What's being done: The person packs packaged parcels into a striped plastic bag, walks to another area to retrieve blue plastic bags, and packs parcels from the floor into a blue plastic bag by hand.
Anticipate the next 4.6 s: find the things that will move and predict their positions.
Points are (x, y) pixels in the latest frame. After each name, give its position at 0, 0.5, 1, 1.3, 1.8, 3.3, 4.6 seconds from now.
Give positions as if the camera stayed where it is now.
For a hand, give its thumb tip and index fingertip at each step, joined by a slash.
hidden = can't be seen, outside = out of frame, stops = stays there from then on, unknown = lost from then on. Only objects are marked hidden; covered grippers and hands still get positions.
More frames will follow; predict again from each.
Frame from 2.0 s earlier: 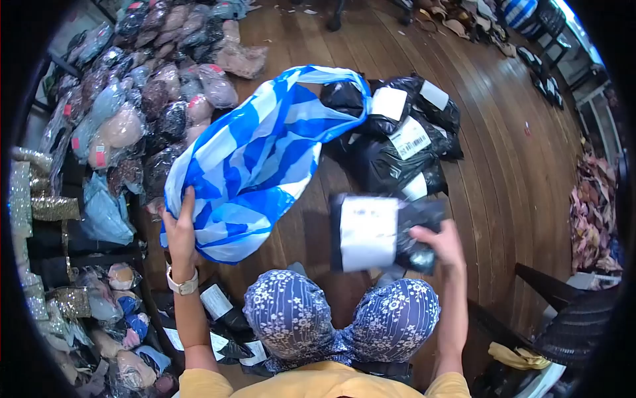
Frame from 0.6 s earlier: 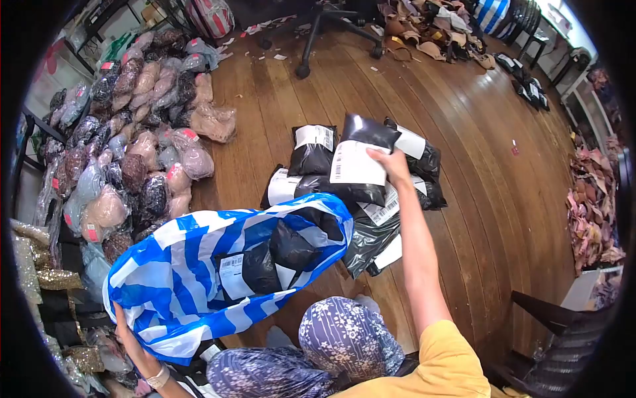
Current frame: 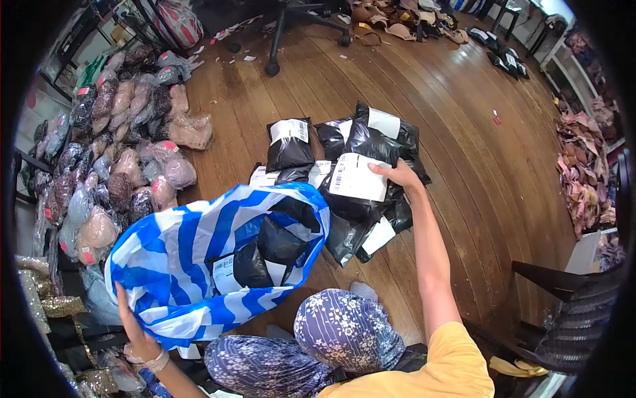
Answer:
blue and white striped plastic bag: (204, 261) (199, 264) (176, 289) (189, 295) (196, 294) (193, 289) (189, 273)
black parcel with white label: (360, 184) (379, 197) hidden hidden hidden hidden hidden
large black parcel with white label: (348, 229) (429, 142) (229, 267) (230, 283) stops
black parcel with white label: (273, 177) (273, 177) (273, 177) (273, 177) (271, 192) (402, 275) hidden
black parcel with white label: (383, 233) (383, 233) (383, 233) (383, 233) (383, 233) (366, 228) hidden
left hand: (116, 287)/(128, 273) (119, 276)/(132, 263) (108, 308)/(105, 267) (119, 304)/(134, 293) (132, 325)/(143, 312) (131, 295)/(141, 279) (118, 292)/(117, 273)
right hand: (374, 165)/(385, 163) (453, 119)/(434, 105) (219, 256)/(231, 236) (251, 263)/(251, 270) (287, 202)/(287, 202) (412, 230)/(409, 233) (274, 227)/(276, 235)

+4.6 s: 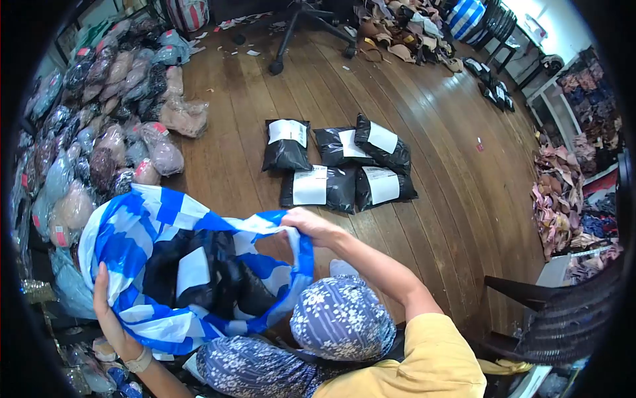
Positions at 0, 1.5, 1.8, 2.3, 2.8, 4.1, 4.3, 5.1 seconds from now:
blue and white striped plastic bag: (189, 269) (206, 249) (195, 239) (213, 229) (218, 243) (218, 235) (227, 205) (171, 233)
black parcel with white label: (318, 188) (330, 185) (297, 188) (207, 241) hidden hidden hidden hidden
black parcel with white label: (385, 186) (372, 206) (373, 208) hidden hidden hidden hidden hidden
black parcel with white label: (383, 143) (383, 143) (383, 143) (383, 143) (386, 154) (354, 169) (231, 229) (187, 237)
black parcel with white label: (343, 145) (343, 145) (343, 145) (343, 145) (343, 145) (270, 183) hidden hidden
black parcel with white label: (286, 144) (286, 144) (286, 144) (286, 144) (286, 144) (286, 144) (286, 144) (285, 121)
left hand: (102, 287)/(101, 263) (115, 247)/(121, 239) (126, 206)/(131, 197) (125, 196)/(140, 189) (116, 238)/(129, 229) (136, 183)/(145, 178) (154, 170)/(154, 165) (116, 246)/(109, 228)
right hand: (280, 226)/(280, 234) (392, 210)/(381, 192) (379, 187)/(361, 168) (229, 269)/(214, 236) (401, 159)/(390, 165) (340, 161)/(313, 150) (212, 228)/(204, 197) (301, 140)/(302, 119)

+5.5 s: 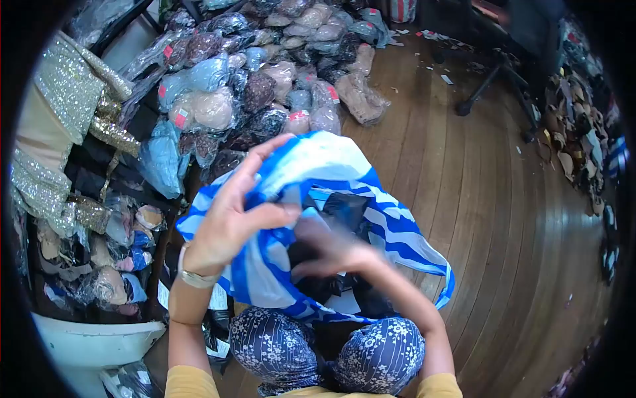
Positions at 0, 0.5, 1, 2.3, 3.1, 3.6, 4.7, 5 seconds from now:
blue and white striped plastic bag: (303, 219) (301, 237) (304, 230) (356, 82) (346, 121) (348, 113) stops
left hand: (299, 212)/(292, 142) (280, 246)/(271, 213) (248, 182)/(248, 162) (166, 110)/(166, 103) (349, 132)/(321, 98) (420, 194)/(425, 166) (289, 304)/(288, 282) (268, 324)/(242, 289)
right hand: (311, 277)/(294, 246) (406, 296)/(423, 285) (446, 190)/(442, 212) outside (397, 250)/(404, 238) (414, 248)/(411, 243) (398, 296)/(384, 282) (359, 304)/(350, 298)

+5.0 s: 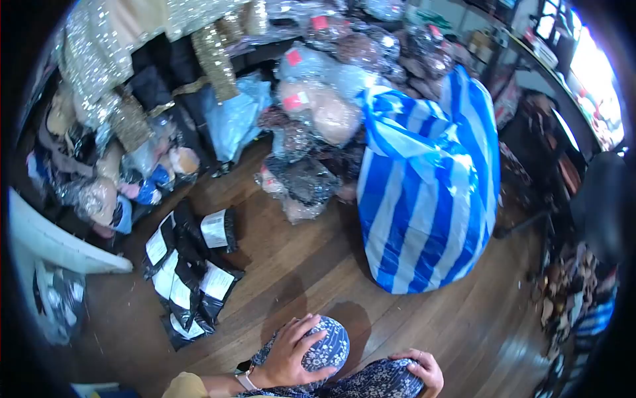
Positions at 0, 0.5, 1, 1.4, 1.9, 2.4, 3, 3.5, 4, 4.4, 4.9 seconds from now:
left hand: (333, 367)/(326, 332) (347, 352)/(342, 313) (340, 392)/(324, 355) unknown
right hand: (410, 368)/(397, 359) (392, 358)/(395, 344) outside/(397, 382) outside unknown

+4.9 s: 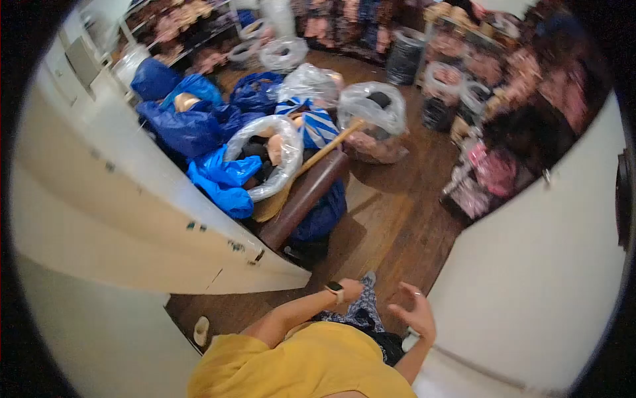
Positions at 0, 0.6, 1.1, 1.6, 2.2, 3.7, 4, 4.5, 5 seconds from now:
dark blue plastic bag: (179, 127) (179, 127) (210, 103) (249, 78) hidden (352, 326) (288, 362) outside outside
bright blue plastic bag: (223, 181) (223, 181) (223, 181) (223, 181) (213, 165) (396, 365) outside outside outside
left hand: (356, 293)/(354, 290) (362, 183)/(359, 181) unknown
right hand: (393, 309)/(403, 290) (352, 194)/(333, 178) unknown

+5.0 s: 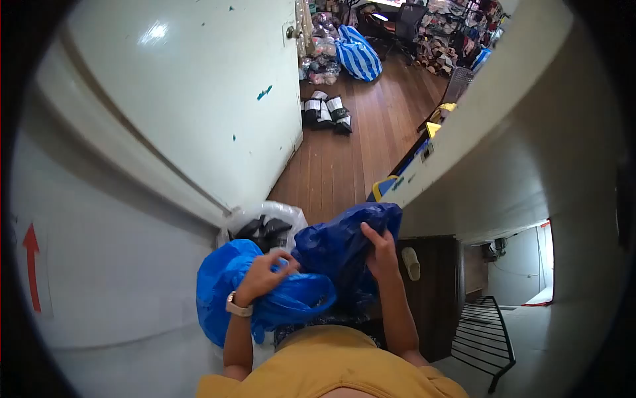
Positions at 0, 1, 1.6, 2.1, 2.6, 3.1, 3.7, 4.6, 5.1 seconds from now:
dark blue plastic bag: (346, 249) (375, 90) (375, 66) (392, 46) (415, 37) (434, 41) (459, 40) (468, 60) (474, 65)
bright blue plastic bag: (253, 294) (296, 166) (299, 131) (312, 137) stops
left hand: (292, 268)/(290, 264) (322, 93)/(324, 97) (329, 52)/(328, 54) (373, 39)/(360, 27) (391, 32)/(386, 28) (419, 33)/(420, 35) (454, 32)/(455, 34) (463, 55)/(459, 55) (474, 61)/(472, 63)
right hand: (367, 224)/(363, 218) (412, 85)/(414, 89) (408, 70)/(412, 70) (416, 47)/(409, 53) (436, 39)/(433, 43) (451, 47)/(449, 50) (464, 46)/(464, 49) (499, 68)/(500, 70) (507, 83)/(507, 85)

